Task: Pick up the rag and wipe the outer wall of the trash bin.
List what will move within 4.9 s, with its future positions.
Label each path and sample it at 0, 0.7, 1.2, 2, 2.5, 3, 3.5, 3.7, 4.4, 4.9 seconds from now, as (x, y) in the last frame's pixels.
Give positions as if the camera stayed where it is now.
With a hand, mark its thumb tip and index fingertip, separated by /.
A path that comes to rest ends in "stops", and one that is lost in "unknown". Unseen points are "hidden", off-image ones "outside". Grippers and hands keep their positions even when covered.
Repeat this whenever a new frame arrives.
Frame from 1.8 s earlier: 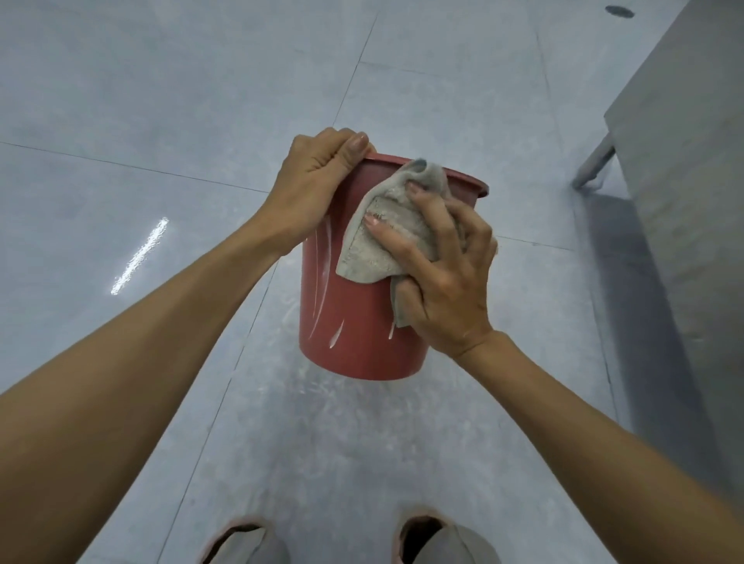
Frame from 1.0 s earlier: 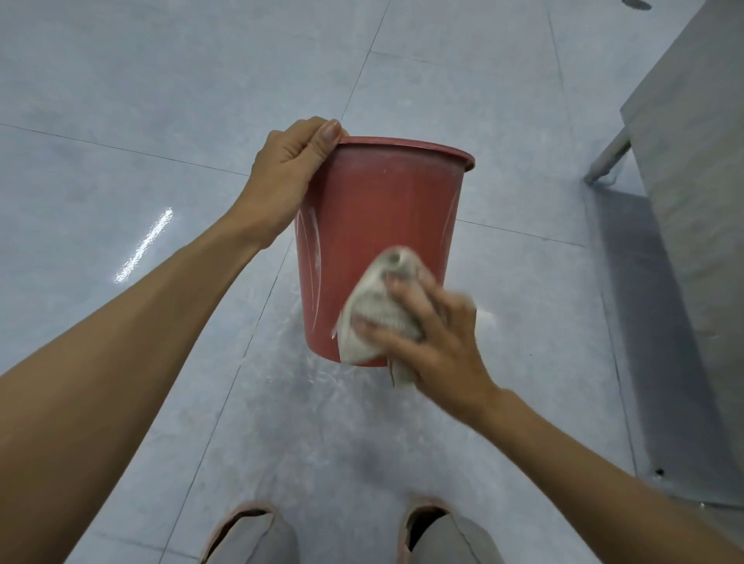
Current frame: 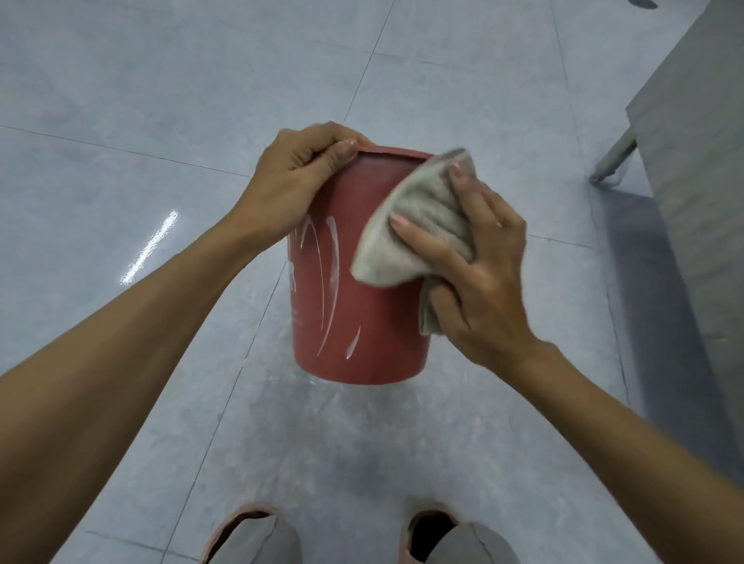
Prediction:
red plastic trash bin: (367, 262) (380, 269) (382, 273) (393, 265) (391, 270) (388, 268) (385, 265) (391, 265) (379, 256) (379, 254)
light grey rag: (421, 227) (396, 191) (398, 286) (402, 217) (410, 312) (415, 366) (371, 364) (405, 368) (392, 308) (387, 345)
left hand: (352, 140)/(374, 148) (344, 151)/(361, 146) (352, 153)/(373, 159) (348, 154)/(377, 157) (364, 150)/(373, 160) (347, 152)/(371, 158) (361, 149)/(378, 156) (353, 149)/(374, 157) (343, 147)/(361, 151) (353, 144)/(373, 145)
right hand: (437, 251)/(402, 217) (414, 232)/(382, 194) (406, 293)/(380, 288) (365, 267)/(369, 209) (409, 304)/(391, 280) (405, 379)/(381, 370) (372, 393)/(343, 385) (405, 355)/(381, 339) (409, 319)/(375, 306) (391, 340)/(362, 334)

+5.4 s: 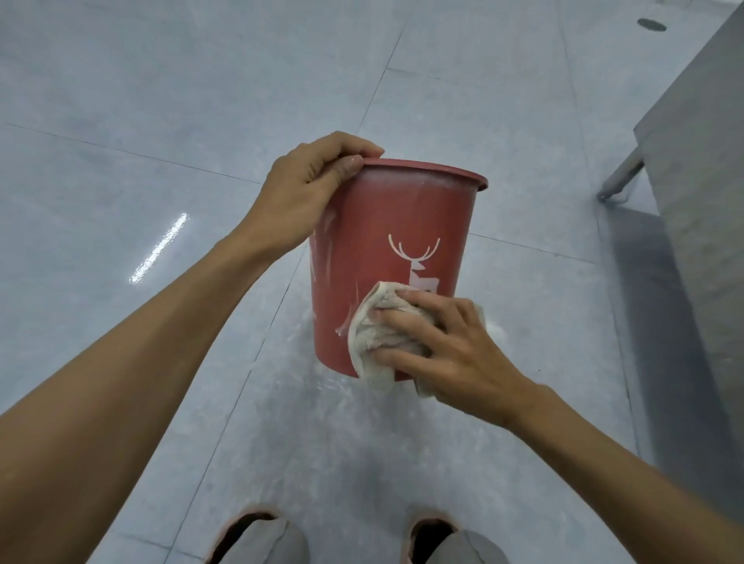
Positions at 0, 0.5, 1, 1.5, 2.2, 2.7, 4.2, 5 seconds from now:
red plastic trash bin: (388, 265) (390, 260) (399, 263) (389, 273) (397, 264) (391, 277) (396, 277) (402, 279)
light grey rag: (398, 333) (392, 355) (397, 293) (419, 214) (390, 306) (405, 249) (423, 366) (438, 238)
left hand: (357, 160)/(380, 156) (347, 167)/(372, 156) (358, 165)/(380, 158) (374, 158)/(394, 160) (351, 165)/(371, 158) (365, 166)/(382, 171) (344, 175)/(360, 184) (366, 173)/(385, 180)
right hand: (401, 354)/(375, 338) (399, 397)/(372, 389) (400, 324)/(365, 302) (428, 271)/(394, 233) (370, 347)/(358, 323) (380, 304)/(377, 265) (418, 376)/(399, 362) (435, 264)/(412, 245)

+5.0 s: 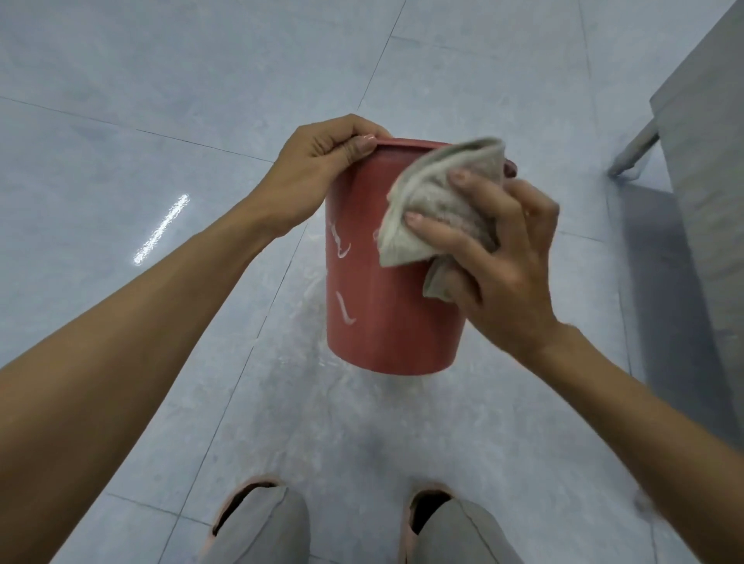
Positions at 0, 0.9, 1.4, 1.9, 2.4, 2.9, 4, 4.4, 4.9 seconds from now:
red plastic trash bin: (406, 254) (395, 269) (403, 254) (391, 250) (400, 253) (405, 244) (411, 245) (398, 256) (398, 246)
light grey rag: (444, 209) (400, 245) (417, 191) (411, 242) (404, 336) (402, 370) (402, 327) (429, 164) (421, 243)
left hand: (370, 141)/(389, 149) (377, 146)/(401, 147) (385, 136)/(409, 132) (373, 130)/(383, 147) (383, 135)/(381, 152) (374, 136)/(380, 140) (364, 139)/(388, 134) (382, 132)/(405, 138) (372, 131)/(391, 139)
right hand: (441, 236)/(417, 216) (397, 286)/(375, 273) (403, 238)/(387, 201) (408, 254)/(394, 219) (402, 343)/(374, 332) (407, 383)/(377, 372) (409, 354)/(381, 343) (406, 209)/(402, 167) (427, 258)/(399, 238)

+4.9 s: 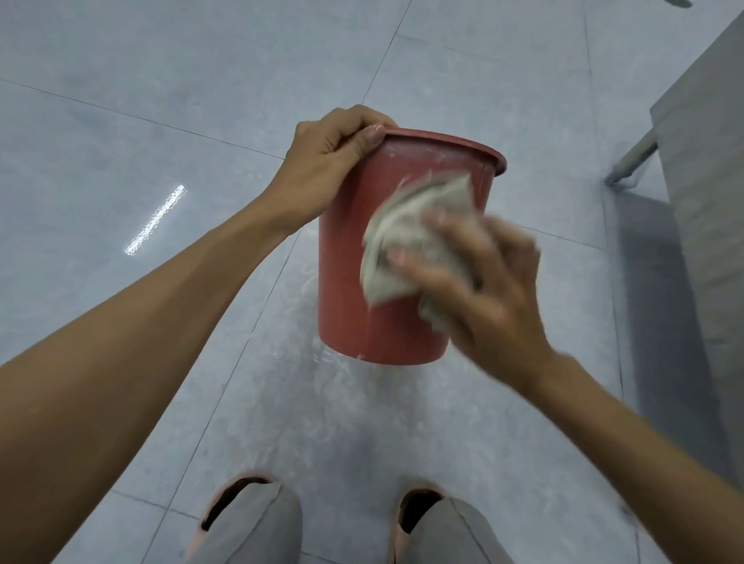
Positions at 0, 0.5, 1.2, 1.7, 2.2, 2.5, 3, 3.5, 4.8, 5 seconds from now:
red plastic trash bin: (398, 244) (400, 242) (401, 245) (411, 245) (407, 235) (408, 238) (409, 234) (408, 250) (430, 232) (430, 232)
light grey rag: (421, 242) (415, 345) (418, 340) (393, 319) (419, 177) (411, 366) (399, 190) (393, 344) hidden hidden
left hand: (376, 128)/(395, 137) (363, 127)/(380, 138) (364, 130)/(382, 140) (375, 131)/(397, 138) (377, 116)/(396, 135) (378, 121)/(396, 141) (378, 118)/(396, 140) (383, 141)/(393, 151) unknown
right hand: (427, 258)/(400, 236) (410, 363)/(397, 342) (417, 341)/(400, 324) (385, 355)/(360, 346) (401, 242)/(383, 207) (404, 384)/(374, 390) (391, 243)/(386, 195) (398, 354)/(368, 357) unknown

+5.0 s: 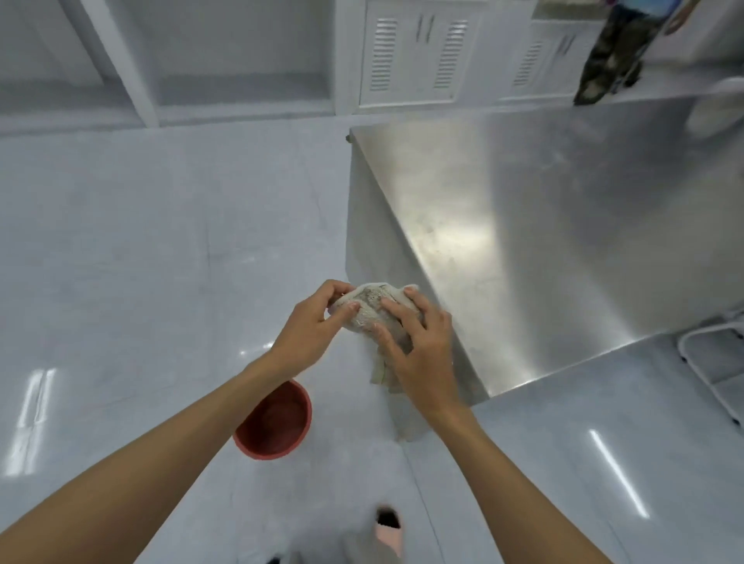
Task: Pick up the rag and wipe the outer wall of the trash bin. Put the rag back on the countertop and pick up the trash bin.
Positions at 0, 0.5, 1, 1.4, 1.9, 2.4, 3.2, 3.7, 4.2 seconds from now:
red plastic trash bin: (273, 417) (273, 417) (273, 417) (273, 417) (271, 413) (268, 405) (451, 542) (546, 497) (510, 465)
light grey rag: (379, 316) (492, 311) (496, 309) (501, 308) (501, 308) (501, 308) (501, 308) (501, 308) hidden
left hand: (362, 300)/(365, 295) (484, 307)/(477, 284) (476, 335)/(470, 301) (265, 410)/(252, 382) (243, 426)/(220, 418) (246, 409)/(224, 403) outside/(401, 478) (539, 500)/(508, 447) (501, 469)/(484, 430)
right hand: (386, 324)/(395, 298) (512, 310)/(512, 283) (514, 303)/(528, 274) (336, 365)/(342, 328) (291, 400)/(299, 376) (292, 393)/(304, 368) outside/(565, 540) (588, 517)/(606, 506) (535, 485)/(551, 474)

